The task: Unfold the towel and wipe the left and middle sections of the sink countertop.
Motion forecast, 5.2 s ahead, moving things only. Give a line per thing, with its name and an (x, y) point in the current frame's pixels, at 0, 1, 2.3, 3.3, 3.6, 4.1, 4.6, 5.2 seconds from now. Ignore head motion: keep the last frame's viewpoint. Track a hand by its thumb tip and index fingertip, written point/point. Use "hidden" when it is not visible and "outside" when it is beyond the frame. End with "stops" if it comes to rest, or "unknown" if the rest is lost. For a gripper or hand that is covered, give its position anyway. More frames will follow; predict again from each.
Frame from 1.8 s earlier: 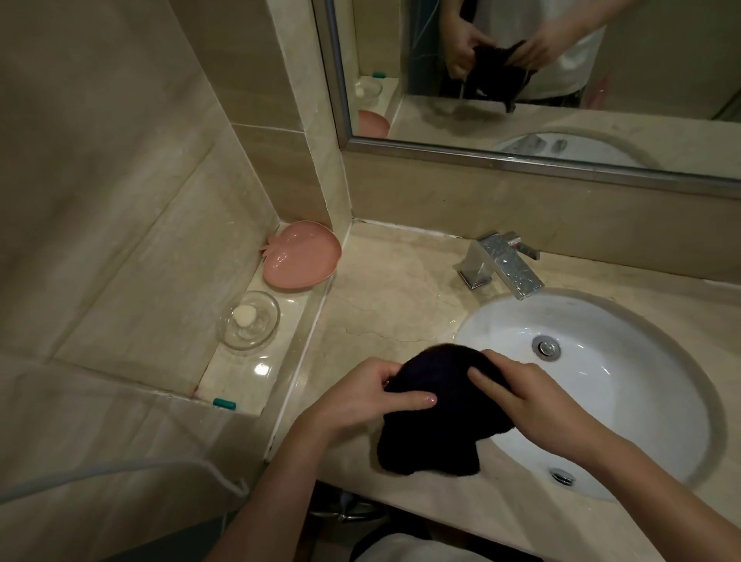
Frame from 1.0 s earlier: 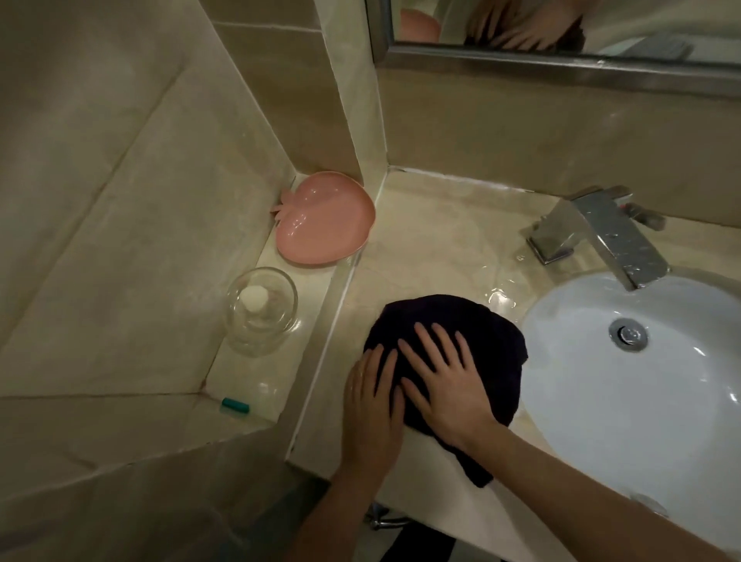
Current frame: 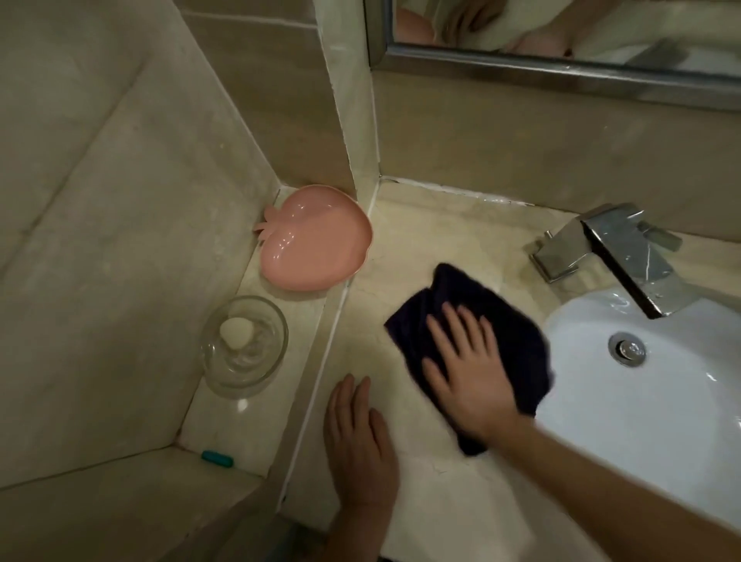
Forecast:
dark navy towel: (472, 348) (445, 340) (493, 271) (469, 278) (475, 321) (462, 385) (468, 471) (387, 402)
left hand: (372, 408)/(369, 381) (372, 383)/(361, 359) (371, 381)/(364, 358) (370, 384)/(360, 361) (373, 385)/(360, 359) (375, 384)/(359, 355) (371, 384)/(365, 356) (325, 462)/(317, 425)
right hand: (429, 358)/(434, 320) (412, 352)/(418, 310) (478, 254)/(502, 231) (454, 276)/(460, 245) (453, 332)/(472, 300) (425, 388)/(435, 348) (421, 504)/(408, 455) (331, 391)/(339, 349)

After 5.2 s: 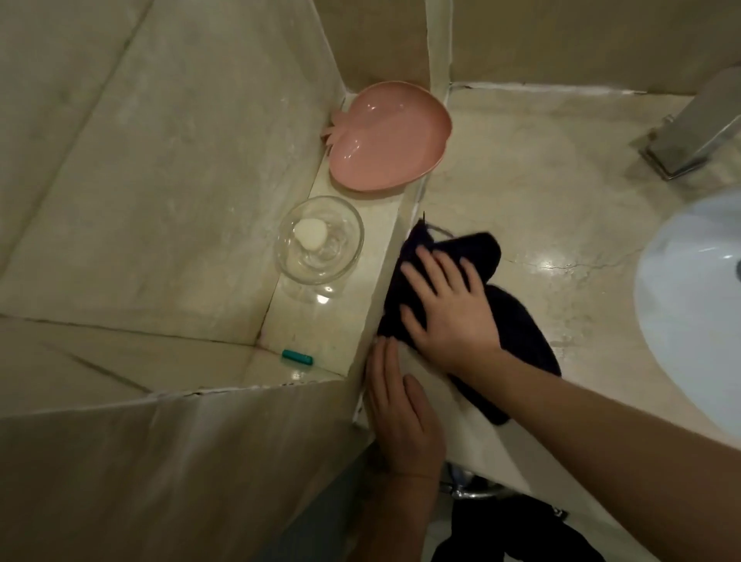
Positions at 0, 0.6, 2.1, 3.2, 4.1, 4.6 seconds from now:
dark navy towel: (465, 319) (429, 385) (540, 412) (527, 377) (540, 253) (523, 289)
left hand: (402, 373)/(392, 338) (378, 436)/(379, 402) (505, 438)/(484, 381) (512, 379)/(496, 330) (527, 215)/(510, 182) (523, 288)/(495, 243)
right hand: (405, 306)/(410, 266) (378, 406)/(393, 352) (570, 452)/(573, 398) (533, 392)/(548, 345) (554, 228)/(562, 193) (544, 301)/(548, 252)

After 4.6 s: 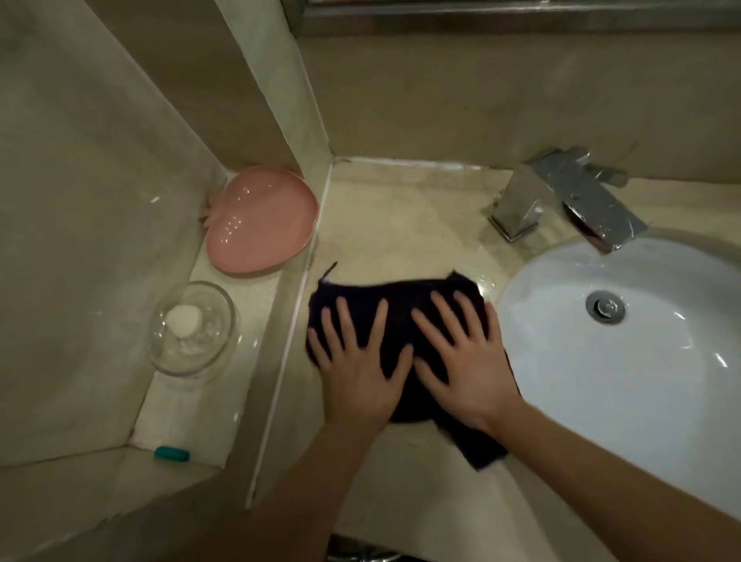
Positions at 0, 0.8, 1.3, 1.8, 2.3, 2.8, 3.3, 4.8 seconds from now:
dark navy towel: (403, 348) (390, 260) (384, 221) (455, 254) (434, 402) (356, 434) (382, 462) outside
left hand: (402, 347)/(377, 305) (369, 233)/(350, 210) (364, 187)/(344, 166) (446, 235)/(432, 204) (415, 393)/(403, 362) (312, 435)/(296, 394) (359, 454)/(345, 406) outside/(730, 512)
right hand: (421, 357)/(422, 311) (393, 245)/(397, 214) (385, 199)/(388, 175) (467, 249)/(469, 224) (436, 413)/(443, 376) (327, 450)/(328, 394) (376, 478)/(384, 425) outside

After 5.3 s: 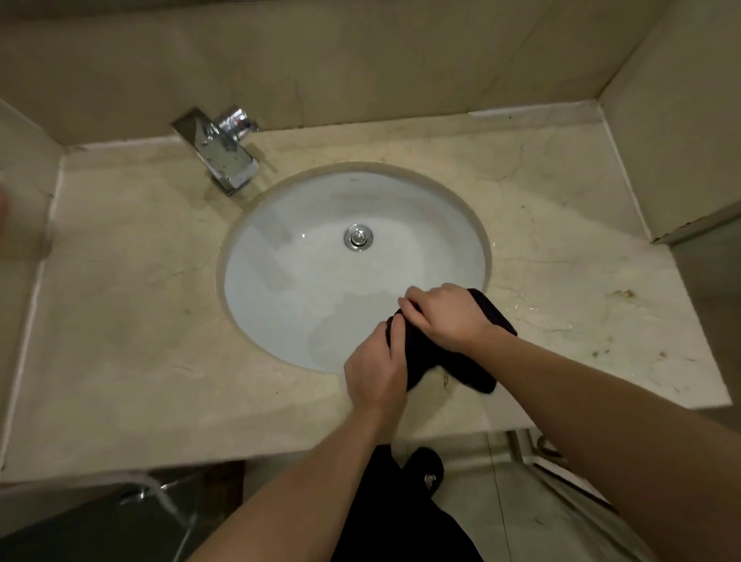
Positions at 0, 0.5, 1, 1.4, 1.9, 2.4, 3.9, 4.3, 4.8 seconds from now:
dark navy towel: (440, 345) (460, 361) (578, 392) (591, 363) (591, 340) (539, 307) (569, 287) (501, 282) (650, 331)
left hand: (395, 321)/(398, 345) (449, 324)/(438, 360) (563, 347)/(560, 360) (569, 375)/(576, 343) (579, 349)/(577, 307) (527, 315)/(514, 279) (499, 308)/(487, 276) (504, 300)/(482, 269) (503, 307)/(496, 287)
right hand: (402, 300)/(421, 313) (482, 346)/(489, 349) (594, 363)/(600, 355) (589, 361)/(614, 334) (601, 311)/(631, 284) (535, 269)/(548, 234) (552, 264)/(573, 232) (482, 262)/(475, 253) (647, 305)/(680, 279)

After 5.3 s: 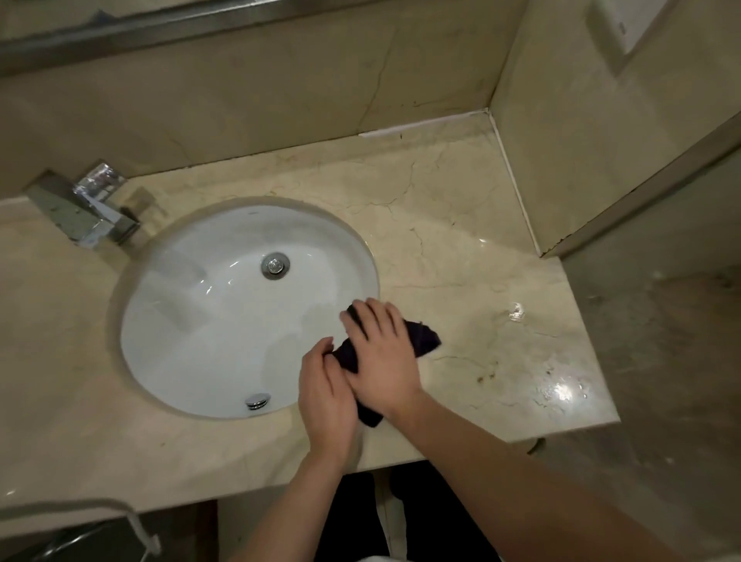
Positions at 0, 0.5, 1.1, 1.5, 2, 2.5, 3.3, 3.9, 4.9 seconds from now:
dark navy towel: (380, 357) (544, 344) (432, 298) (379, 201) (440, 194) (371, 228) (433, 152) (358, 204) (414, 221)
left hand: (326, 358)/(334, 338) (360, 332)/(368, 320) (363, 297)/(377, 312) (366, 299)/(375, 313) (366, 295)/(379, 309) stops
right hand: (336, 350)/(350, 315) (551, 335)/(563, 307) (411, 294)/(418, 264) (359, 195)/(364, 173) (443, 185)/(449, 168) (364, 228)/(364, 211) (424, 146)/(439, 129) (361, 185)/(359, 170) (419, 203)/(419, 183)

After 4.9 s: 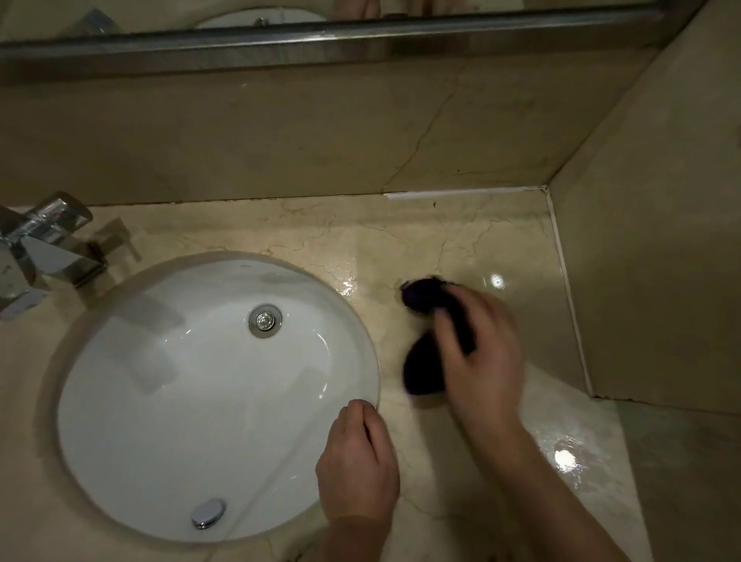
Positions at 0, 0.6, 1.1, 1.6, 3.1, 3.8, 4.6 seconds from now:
dark navy towel: (438, 334) (400, 247) (366, 245) (350, 234) (119, 370) (107, 264) (0, 324)
left hand: (364, 417)/(377, 428) (361, 413)/(377, 422) (363, 407)/(369, 416) (171, 385)/(179, 372) (31, 377)/(41, 348) (30, 375)/(36, 346) outside
right hand: (447, 312)/(452, 285) (387, 239)/(403, 212) (351, 233)/(368, 210) (341, 225)/(361, 204) (111, 323)/(97, 309) (113, 291)/(97, 268) outside/(2, 282)

